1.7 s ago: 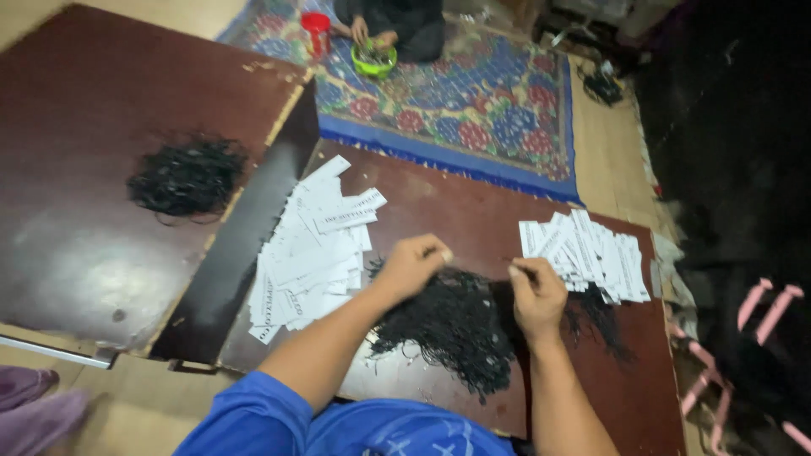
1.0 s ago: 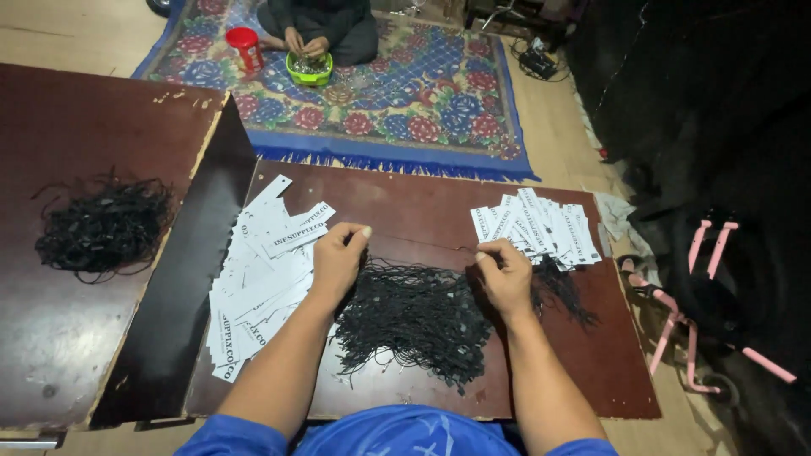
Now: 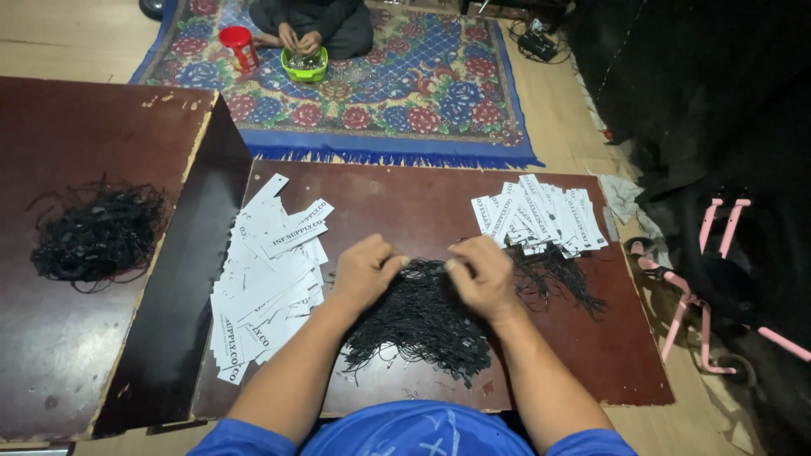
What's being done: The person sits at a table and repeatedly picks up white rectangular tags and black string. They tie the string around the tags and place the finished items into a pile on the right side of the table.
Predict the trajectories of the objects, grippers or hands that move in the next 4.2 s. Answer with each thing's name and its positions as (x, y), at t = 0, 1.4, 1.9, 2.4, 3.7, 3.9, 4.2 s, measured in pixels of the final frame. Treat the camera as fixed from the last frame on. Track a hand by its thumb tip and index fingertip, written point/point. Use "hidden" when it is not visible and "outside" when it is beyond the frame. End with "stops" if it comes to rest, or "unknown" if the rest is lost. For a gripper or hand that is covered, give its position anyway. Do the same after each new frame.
white printed paper tag: (297, 234) (297, 234) (288, 224) (349, 231) (390, 254) (402, 256) (409, 263)
left hand: (406, 259)/(397, 261) (303, 241)/(285, 230) (287, 226)/(283, 231) (344, 256)/(344, 218) (370, 260)/(378, 240) (380, 259)/(388, 241) (390, 264)/(397, 249)
right hand: (450, 260)/(448, 254) (435, 263)/(438, 267) stops

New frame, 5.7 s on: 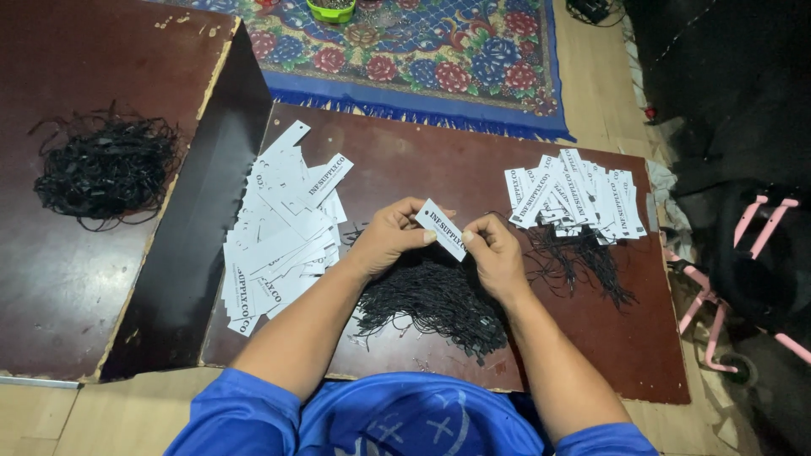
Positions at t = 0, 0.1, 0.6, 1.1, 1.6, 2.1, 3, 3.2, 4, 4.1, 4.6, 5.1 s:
white printed paper tag: (442, 229) (439, 229) (427, 231) (432, 246) (437, 254) (438, 261) (433, 273) (431, 274) (420, 268) (420, 265) (425, 242) (436, 223)
thin black tag string: (469, 232) (467, 232) (465, 232) (463, 233) (464, 233) (460, 235) (450, 239) (450, 239) (445, 239) (445, 239) (442, 243) (438, 233)
left hand: (440, 236)/(442, 206) (441, 237)/(443, 204) (429, 215)/(427, 195) (437, 226)/(446, 213) (446, 238)/(455, 225) (450, 244)/(458, 230) (444, 242)/(446, 243) (447, 240)/(448, 243) (441, 239)/(444, 246) (441, 239)/(442, 247) (433, 229)/(434, 235) (415, 209)/(416, 213)
right hand: (466, 232)/(465, 234) (464, 233)/(464, 234) (471, 229)/(469, 232) (463, 232)/(465, 237) (463, 231)/(464, 236) (461, 233)/(461, 239) (451, 240)/(452, 245) (451, 240)/(452, 244) (446, 247)/(440, 238) (446, 248)/(442, 238) (455, 245)/(455, 242) (460, 238)/(463, 240)

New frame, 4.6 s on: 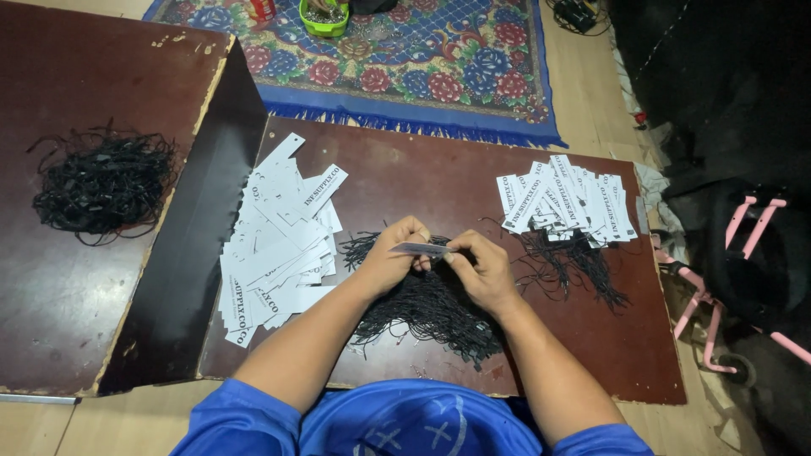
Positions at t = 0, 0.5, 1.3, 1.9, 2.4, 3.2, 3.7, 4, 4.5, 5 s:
white printed paper tag: (419, 250) (429, 231) (445, 214) (464, 202) (502, 187) (514, 184) (589, 191) (584, 196) stops
thin black tag string: (436, 251) (432, 241) (427, 228) (431, 219) (441, 220) (463, 229) (584, 245) (582, 250) hidden hidden
left hand: (427, 236)/(428, 243) (409, 218)/(410, 222) (384, 203)/(381, 207) (373, 195)/(370, 199) (387, 201)/(382, 206) (416, 238)/(415, 239) (411, 230)/(413, 223) (409, 229)/(412, 223) (410, 228)/(412, 224) (419, 235)/(421, 230)
right hand: (449, 252)/(448, 249) (454, 246)/(457, 247) (465, 239)/(468, 237) (482, 230)/(481, 228) (505, 220)/(505, 220) (512, 222)/(520, 217) (588, 223)/(595, 209) (589, 230)/(586, 219) (545, 215)/(545, 204) (548, 215)/(545, 210)

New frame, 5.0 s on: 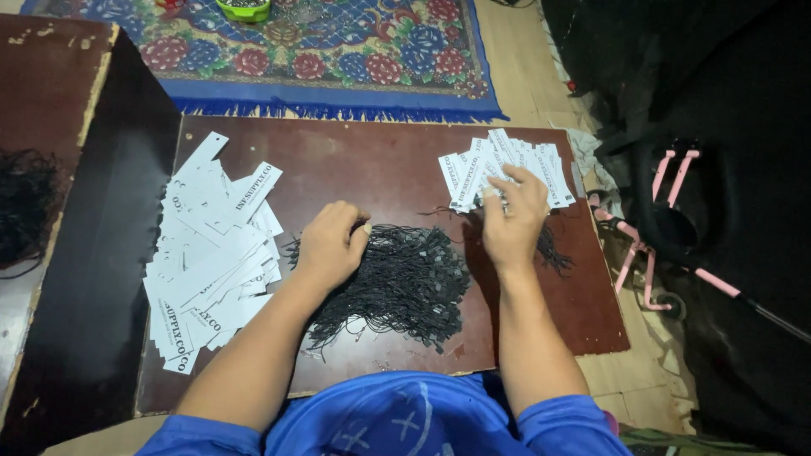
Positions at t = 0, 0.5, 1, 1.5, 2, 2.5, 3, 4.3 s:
left hand: (365, 226)/(367, 221) (433, 220)/(441, 202) (461, 232)/(457, 232) (511, 249)/(523, 249) (369, 221)/(374, 212) (359, 230)/(364, 214) (368, 234)/(366, 213) (358, 228)/(360, 215)
right hand: (490, 190)/(487, 185) (466, 246)/(463, 234) (530, 248)/(551, 235) (535, 245)/(547, 230) (520, 257)/(512, 255) (438, 240)/(430, 224) (434, 219)/(427, 211) (436, 221)/(426, 212)

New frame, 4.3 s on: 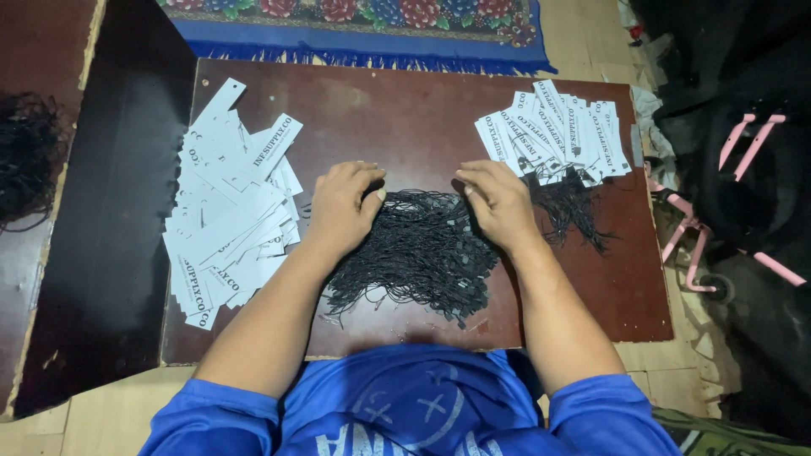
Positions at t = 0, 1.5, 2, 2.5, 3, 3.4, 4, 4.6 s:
thin black tag string: hidden (423, 193) (429, 190) (442, 191) (439, 191) (441, 187) (441, 189) (442, 193)
left hand: (381, 191)/(384, 176) (416, 206)/(415, 201) (416, 205)/(417, 199) (414, 200)/(420, 192) (415, 200)/(418, 193) (415, 201)/(419, 194) (415, 203)/(419, 194) (430, 203)/(434, 181)
right hand: (466, 187)/(456, 177) (432, 200)/(432, 196) (446, 188)/(441, 186) (469, 184)/(463, 179) (457, 194)/(460, 195) (469, 185)/(468, 186) (470, 185)/(458, 174) (456, 193)/(448, 193)

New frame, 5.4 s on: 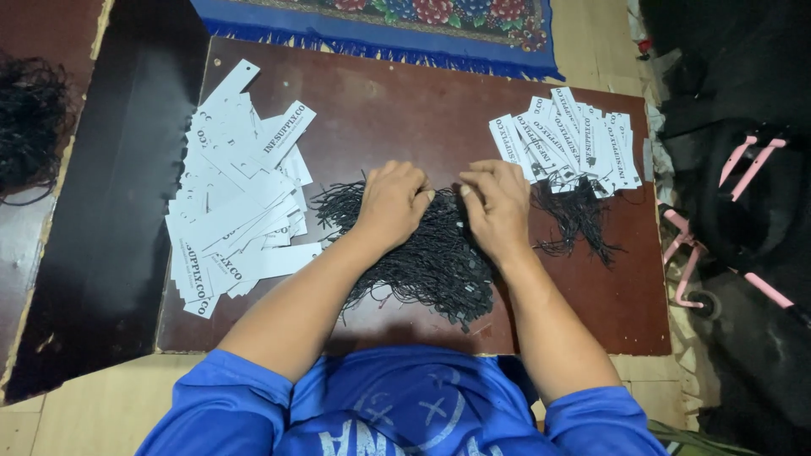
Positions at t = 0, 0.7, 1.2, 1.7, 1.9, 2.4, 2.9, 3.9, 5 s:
thin black tag string: (447, 186) (445, 185) (442, 177) (436, 175) (434, 175) (434, 177) (431, 172) (411, 175) (420, 175)
left hand: (429, 195)/(425, 195) (427, 191)/(420, 191) (408, 177)/(404, 183) (396, 170)/(390, 172) (393, 173)/(396, 169) (390, 175)/(393, 171) (384, 168)/(390, 162) (406, 182)/(417, 159) (278, 135)/(268, 128)
right hand: (465, 187)/(462, 180) (464, 183)/(465, 185) (471, 181)/(469, 182) (474, 181)/(471, 182) (475, 180)/(473, 182) (476, 180)/(474, 181) (476, 180)/(474, 181) (411, 190)/(415, 189) (423, 185)/(428, 190)

